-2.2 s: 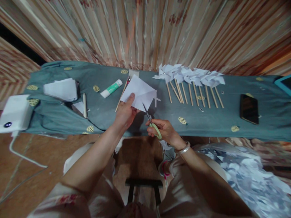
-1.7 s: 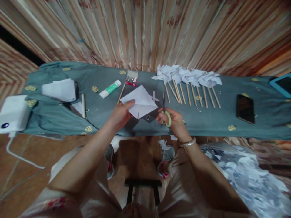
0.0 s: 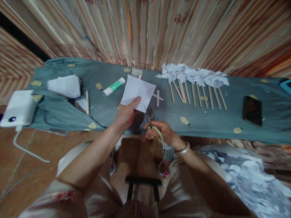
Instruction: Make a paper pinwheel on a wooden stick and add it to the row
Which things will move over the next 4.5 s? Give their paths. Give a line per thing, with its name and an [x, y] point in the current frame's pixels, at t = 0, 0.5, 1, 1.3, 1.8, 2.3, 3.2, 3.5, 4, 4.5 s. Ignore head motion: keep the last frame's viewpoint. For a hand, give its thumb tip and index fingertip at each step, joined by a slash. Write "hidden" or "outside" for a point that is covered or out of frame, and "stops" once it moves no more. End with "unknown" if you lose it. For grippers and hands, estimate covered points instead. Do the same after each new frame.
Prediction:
white paper square (pinwheel): [138, 94] [140, 94] [140, 94] [140, 94] [139, 95] [141, 97] stops
left hand: [142, 98]/[139, 92] [144, 99]/[141, 95] [144, 99]/[141, 95] [143, 99]/[140, 93] [143, 101]/[140, 93] [145, 105]/[143, 102] stops

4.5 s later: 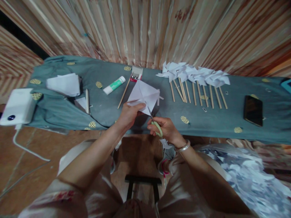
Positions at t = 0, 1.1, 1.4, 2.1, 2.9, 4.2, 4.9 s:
white paper square (pinwheel): [143, 97] [143, 102] [143, 102] [143, 102] [143, 102] [141, 102] [140, 102]
green-handled scissors: [154, 122] [169, 107] [165, 103] [163, 100] hidden [165, 104] [165, 104]
green and white glue stick: [115, 85] [115, 85] [114, 85] [113, 82] [169, 95] [153, 94] [149, 93]
white glue stick cap: [107, 90] [107, 90] [106, 90] [105, 89] [123, 103] [110, 98] [110, 98]
left hand: [147, 105]/[144, 102] [122, 97]/[121, 94] [109, 93]/[104, 85] [111, 87]/[111, 87] [131, 104]/[130, 99] [142, 116]/[144, 108] [142, 117]/[144, 109]
right hand: [145, 128]/[148, 127] [170, 113]/[174, 105] [168, 110]/[169, 104] [163, 106]/[163, 102] [162, 96]/[159, 100] [143, 97]/[149, 102] [140, 98]/[144, 101]

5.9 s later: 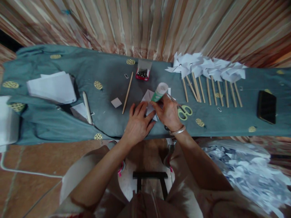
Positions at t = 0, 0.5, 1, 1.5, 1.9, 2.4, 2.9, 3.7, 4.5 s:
white paper square (pinwheel): [149, 105] [149, 105] [149, 105] [152, 104] [152, 105] [152, 105] [152, 105] [153, 108] [156, 117]
green and white glue stick: [159, 93] [160, 96] [157, 95] [174, 92] [172, 97] [156, 100] [152, 103] [115, 95] [116, 96]
white glue stick cap: [116, 102] [116, 102] [116, 102] [116, 102] [116, 102] [133, 107] [135, 108] hidden [106, 105]
left hand: [154, 122]/[155, 112] [154, 122]/[155, 112] [154, 122]/[154, 112] [154, 122]/[156, 112] [123, 107]/[116, 94] [135, 111]/[135, 102] [135, 111]/[135, 103] [123, 108]/[114, 93] [154, 134]/[156, 129]
right hand: [151, 101]/[155, 101] [152, 104]/[156, 104] [149, 102]/[153, 102] [160, 98]/[162, 100] [168, 95]/[162, 97] [156, 101]/[156, 101] [149, 104]/[150, 104] [152, 126]/[150, 114] [158, 136]/[156, 124]

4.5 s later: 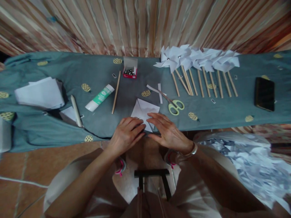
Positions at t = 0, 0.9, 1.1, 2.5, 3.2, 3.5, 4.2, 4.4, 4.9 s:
white paper square (pinwheel): [145, 115] [143, 113] [142, 113] [143, 112] [138, 114] [140, 115] [144, 117] stops
green-handled scissors: [171, 103] [171, 103] [171, 103] [171, 103] [171, 103] [171, 103] [171, 103] [172, 104] [172, 111]
left hand: [144, 132]/[146, 127] [143, 126]/[145, 122] [142, 126]/[145, 122] [142, 125]/[144, 124] [142, 129]/[143, 124] [140, 128]/[142, 126] [142, 133]/[145, 131] [138, 128]/[139, 123] [137, 127]/[133, 113]
right hand: [149, 134]/[145, 122] [147, 120]/[147, 121] [146, 119]/[148, 119] [150, 124]/[140, 118] [152, 129]/[147, 122] [153, 127]/[147, 122] [159, 125]/[154, 121] [176, 107]/[172, 102] [173, 117]/[173, 110]

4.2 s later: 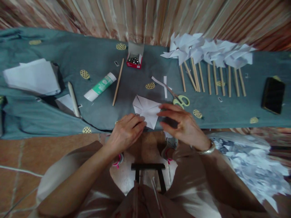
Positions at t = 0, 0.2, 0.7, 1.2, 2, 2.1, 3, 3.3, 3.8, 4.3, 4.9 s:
white paper square (pinwheel): [146, 111] [147, 112] [146, 112] [130, 94] [142, 101] [143, 101] [143, 101] [144, 102] [142, 105] stops
green-handled scissors: [178, 98] [178, 99] [177, 106] [169, 130] [166, 130] [166, 131] [164, 130] [178, 109] [179, 103] [181, 105] [181, 105]
left hand: [143, 128]/[146, 125] [139, 122]/[140, 117] [138, 121]/[135, 106] [126, 106]/[117, 93] [137, 113]/[129, 99] [137, 112]/[129, 99] [136, 110]/[127, 97] [139, 111]/[130, 97] [141, 119]/[143, 111] [142, 118]/[143, 117] [142, 120]/[144, 114]
right hand: [162, 121]/[157, 116] [182, 102]/[178, 97] [178, 113]/[177, 106] [173, 138]/[158, 129] [166, 142]/[155, 130] [163, 142]/[155, 130] [161, 144]/[158, 133] [182, 117]/[183, 107] [179, 111]/[176, 108] [158, 118]/[148, 115] [147, 112]/[146, 115]

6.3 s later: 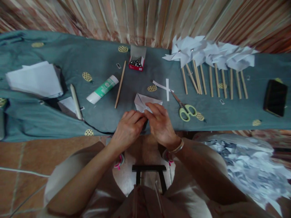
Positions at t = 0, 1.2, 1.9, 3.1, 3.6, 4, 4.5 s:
left hand: [145, 122]/[148, 120] [146, 126]/[148, 124] [148, 128]/[150, 124] [148, 127]/[149, 123] [137, 119]/[141, 117] [150, 125]/[151, 121] [145, 124]/[147, 124]
right hand: [149, 118]/[140, 115] [159, 123]/[155, 121] [150, 116]/[150, 118] [154, 121]/[144, 116] [161, 124]/[152, 115] [157, 124]/[152, 116] [161, 122]/[155, 120]

